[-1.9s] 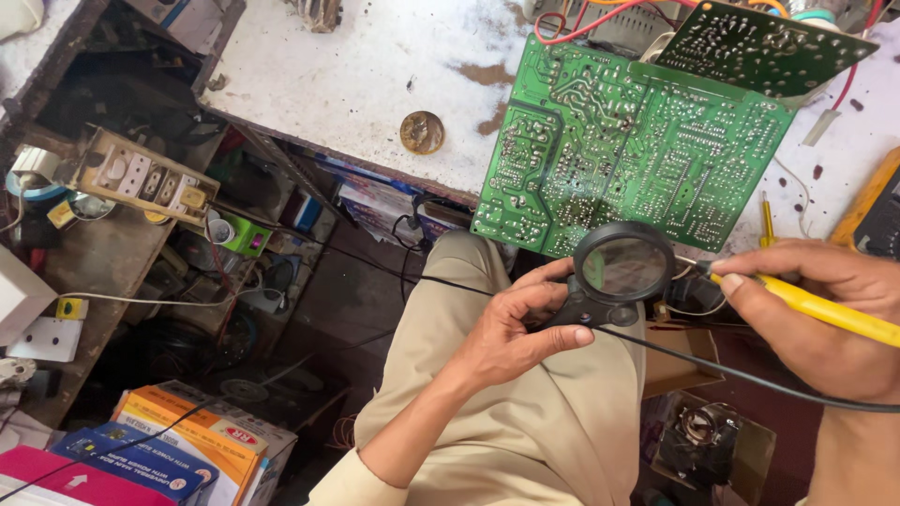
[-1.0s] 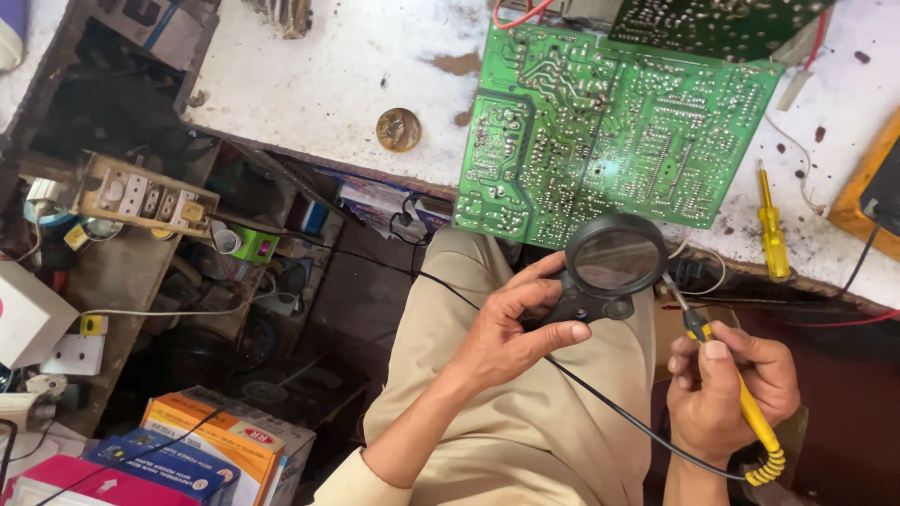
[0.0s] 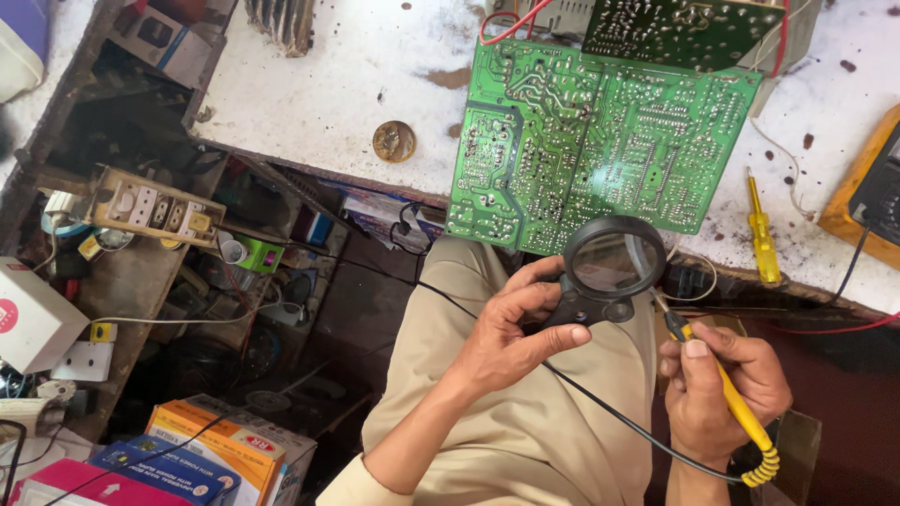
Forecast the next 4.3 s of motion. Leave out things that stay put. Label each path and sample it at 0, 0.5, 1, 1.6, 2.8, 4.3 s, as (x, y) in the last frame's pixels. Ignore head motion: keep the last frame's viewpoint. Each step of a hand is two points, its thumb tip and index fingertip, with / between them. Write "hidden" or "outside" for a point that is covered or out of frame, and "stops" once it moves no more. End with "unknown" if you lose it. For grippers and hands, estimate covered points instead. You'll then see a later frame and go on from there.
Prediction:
black magnifying glass: (606, 274) (599, 257) (602, 240) (589, 229) (587, 223) (598, 217)
yellow soldering iron: (720, 379) (717, 362) (723, 356) (719, 357) (779, 229) (696, 232)
yellow tester screwdriver: (759, 229) (759, 229) (759, 229) (759, 229) (745, 208) (645, 218)
left hand: (581, 335)/(582, 300) (575, 319)/(576, 285) (576, 303)/(576, 272) (567, 292)/(570, 261) (569, 285)/(566, 254) (575, 282)/(579, 249)
right hand: (697, 342)/(701, 342) (700, 329)/(701, 329) (707, 322)/(713, 321) (706, 321)/(709, 324) (736, 218)/(753, 221) (633, 219)/(674, 224)

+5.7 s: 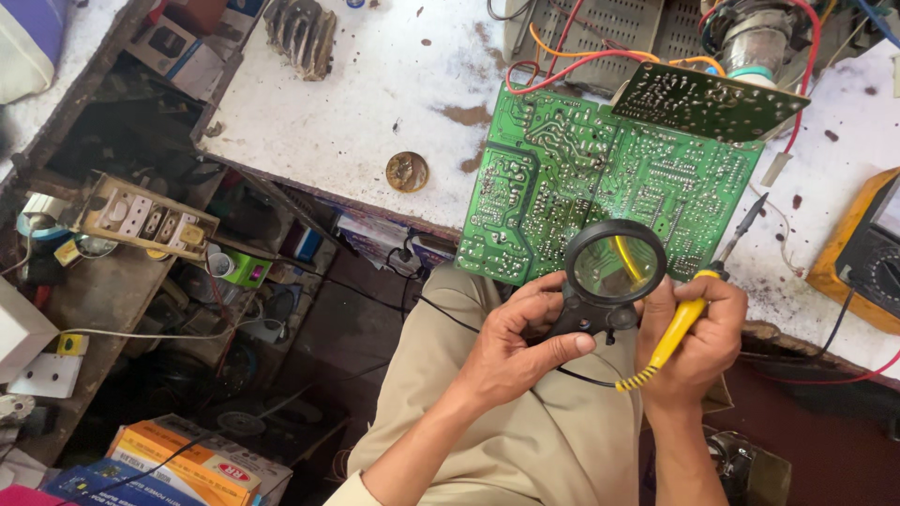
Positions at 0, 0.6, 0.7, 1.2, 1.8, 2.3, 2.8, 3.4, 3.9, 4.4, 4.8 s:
yellow soldering iron: (697, 298) (699, 299) (701, 302) (699, 302) (707, 304) (708, 302) (718, 303) (723, 308) (723, 304) (728, 303) (733, 305)
yellow tester screwdriver: (640, 274) (642, 274) (642, 275) (638, 276) (646, 285) (646, 285) (662, 293) (670, 291) (676, 291) stops
right hand: (661, 278)/(685, 291) (665, 278)/(683, 297) (663, 281)/(687, 296) (656, 285)/(683, 300) (637, 291)/(687, 298) (635, 294)/(691, 299) (638, 295)/(704, 299) (655, 294)/(705, 304) (660, 286)/(707, 298) (661, 284)/(710, 298) (667, 287)/(716, 299)

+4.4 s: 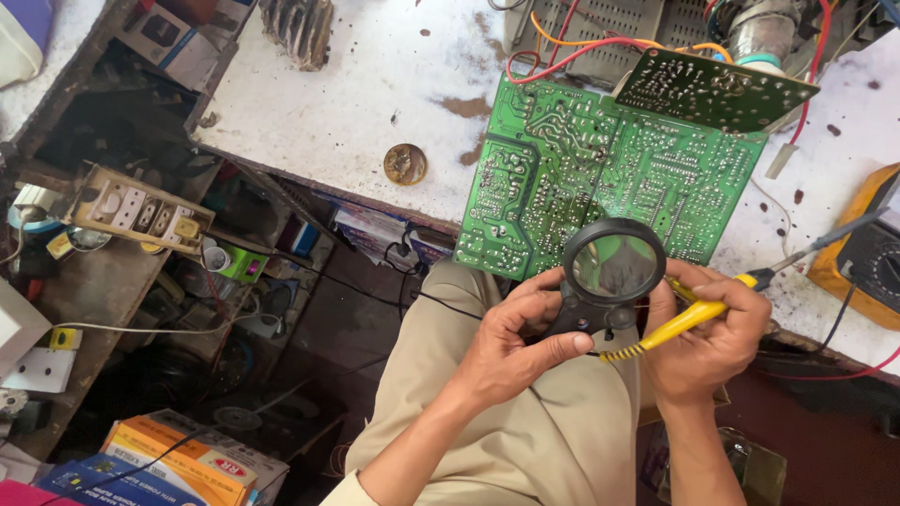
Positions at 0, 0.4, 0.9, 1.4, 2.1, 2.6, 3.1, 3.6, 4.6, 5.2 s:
yellow soldering iron: (723, 298) (727, 300) (719, 296) (815, 344) (858, 390) (786, 356) (767, 335) (766, 329) stops
yellow tester screwdriver: (675, 287) (678, 286) (675, 288) (776, 281) (720, 274) stops
right hand: (656, 279)/(704, 293) (662, 282)/(710, 294) (649, 278)/(697, 293) (778, 303)/(811, 325) (870, 402)/(844, 367) (766, 339)/(770, 324) (741, 313)/(738, 306) (735, 303)/(728, 301) (739, 302)/(729, 300) (733, 298)/(727, 299)

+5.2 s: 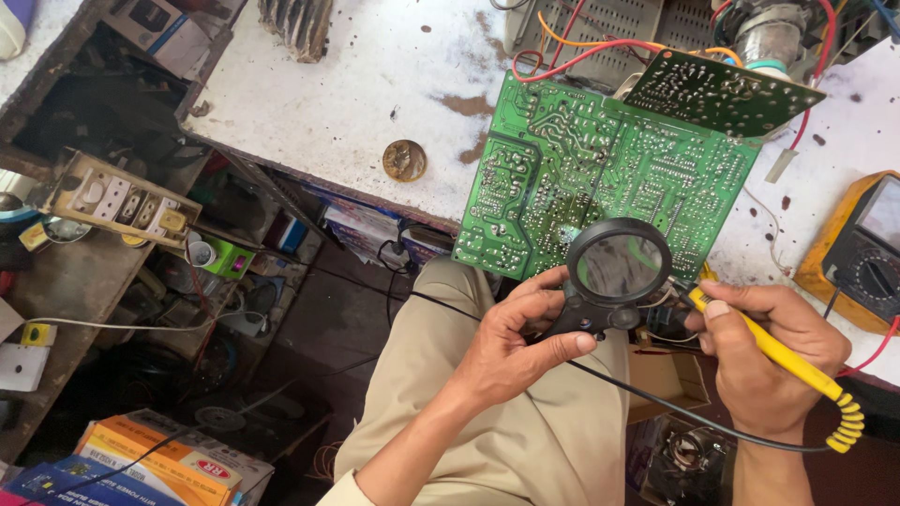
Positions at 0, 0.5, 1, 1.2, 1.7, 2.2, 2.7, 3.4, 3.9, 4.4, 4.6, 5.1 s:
yellow soldering iron: (745, 326) (749, 330) (745, 325) (744, 325) (744, 326) (746, 329) (742, 324) (740, 323) (745, 331) (709, 352) stops
right hand: (717, 298)/(712, 299) (722, 302)/(715, 302) (718, 299)/(711, 300) (718, 299)/(709, 299) (716, 298)/(709, 297) (720, 301)/(711, 301) (716, 298)/(708, 298) (715, 296)/(708, 297) (720, 305)/(712, 303) (686, 324)/(687, 308) (684, 324)/(689, 306) (692, 328)/(695, 307)

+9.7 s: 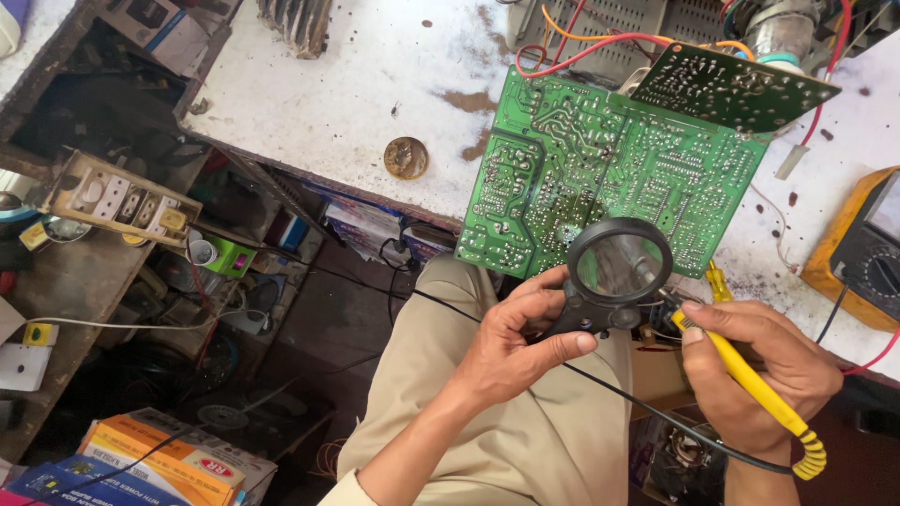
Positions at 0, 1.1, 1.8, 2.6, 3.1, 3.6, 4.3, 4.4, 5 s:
yellow soldering iron: (723, 349) (728, 350) (728, 349) (740, 360) (719, 356) (726, 351) (718, 358) (715, 355) (733, 360)
right hand: (701, 323)/(702, 305) (704, 322)/(708, 311) (703, 324)/(704, 311) (727, 329)/(717, 327) (696, 334)/(699, 314) (700, 328)/(701, 315) (701, 334)/(700, 324) (696, 334)/(697, 322) (717, 333)/(712, 327)

